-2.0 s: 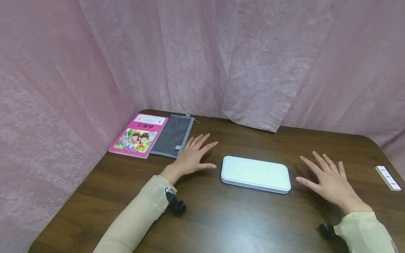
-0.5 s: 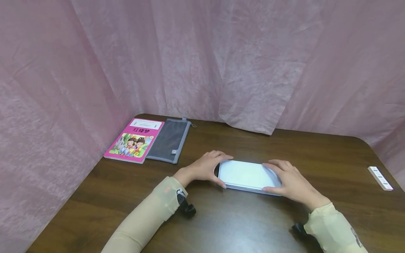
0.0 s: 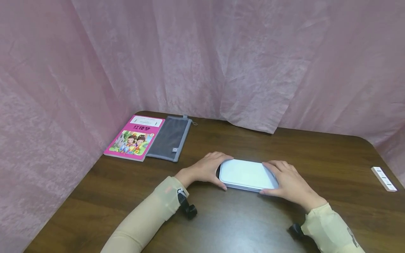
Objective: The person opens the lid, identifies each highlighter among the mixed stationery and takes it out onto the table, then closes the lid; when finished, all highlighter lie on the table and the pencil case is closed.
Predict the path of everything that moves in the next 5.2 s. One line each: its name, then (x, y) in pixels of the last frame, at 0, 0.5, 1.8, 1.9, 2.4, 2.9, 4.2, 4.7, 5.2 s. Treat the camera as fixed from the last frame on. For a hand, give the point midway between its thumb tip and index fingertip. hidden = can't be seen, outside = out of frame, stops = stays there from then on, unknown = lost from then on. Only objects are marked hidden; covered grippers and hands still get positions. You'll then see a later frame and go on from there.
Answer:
right hand: (259, 176) (259, 176) (259, 176) (260, 175) (260, 174) (262, 176) (275, 163) (279, 156) (280, 152)

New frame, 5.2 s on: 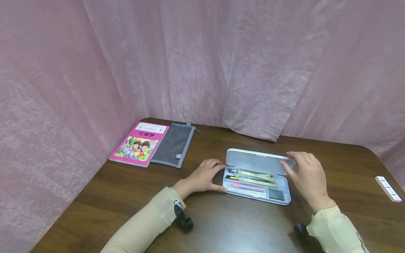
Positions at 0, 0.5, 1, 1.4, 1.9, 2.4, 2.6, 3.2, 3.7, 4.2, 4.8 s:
right hand: (283, 159) (280, 155) (276, 155) (273, 154) (269, 158) (268, 160) (267, 160) (272, 157) (279, 154) (281, 163) (280, 175)

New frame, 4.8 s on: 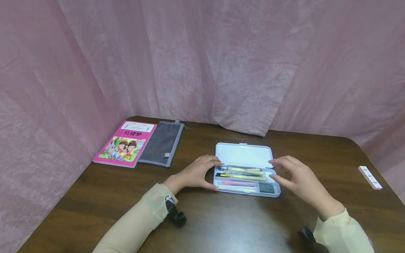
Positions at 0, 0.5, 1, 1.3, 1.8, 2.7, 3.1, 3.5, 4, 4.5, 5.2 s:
pale yellow highlighter: (245, 171) (245, 171) (245, 171) (245, 171) (245, 171) (251, 166) (264, 162) (279, 162) (292, 167) (296, 174) (297, 175)
right hand: (268, 170) (262, 175) (260, 174) (258, 173) (258, 173) (267, 168) (279, 165) (296, 164) (310, 170) (313, 177) (312, 180)

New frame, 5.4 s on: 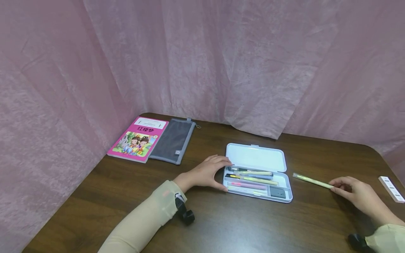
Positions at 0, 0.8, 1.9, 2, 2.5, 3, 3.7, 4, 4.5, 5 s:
pale yellow highlighter: (258, 180) (258, 180) (258, 180) (258, 180) (258, 180) (257, 180) (258, 178) (264, 176) (278, 172) (296, 173)
right hand: (327, 187) (332, 172) (283, 176) (279, 178) (272, 181) (268, 184) (272, 182) (278, 180) (291, 177) (311, 178)

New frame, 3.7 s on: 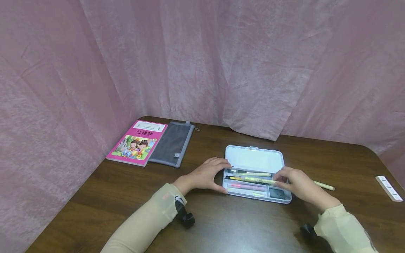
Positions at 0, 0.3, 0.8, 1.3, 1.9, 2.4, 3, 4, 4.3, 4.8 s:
pale yellow highlighter: (257, 180) (263, 177) (277, 173) (294, 173) (306, 180) (312, 186) (314, 188) (315, 189) stops
right hand: (271, 183) (278, 181) (290, 178) (309, 179) (321, 186) (325, 192) (325, 193) (325, 194) (325, 191) (319, 176)

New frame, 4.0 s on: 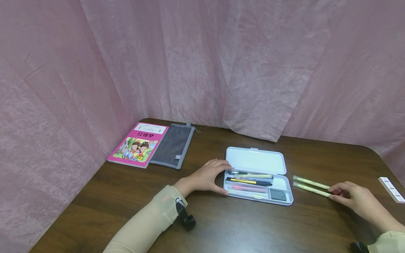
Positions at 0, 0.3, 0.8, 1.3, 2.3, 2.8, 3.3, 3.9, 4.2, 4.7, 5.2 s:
right hand: (326, 195) (327, 192) (321, 177) (302, 169) (266, 173) (262, 177) (262, 179) (263, 180) (263, 180) (263, 180) (268, 179)

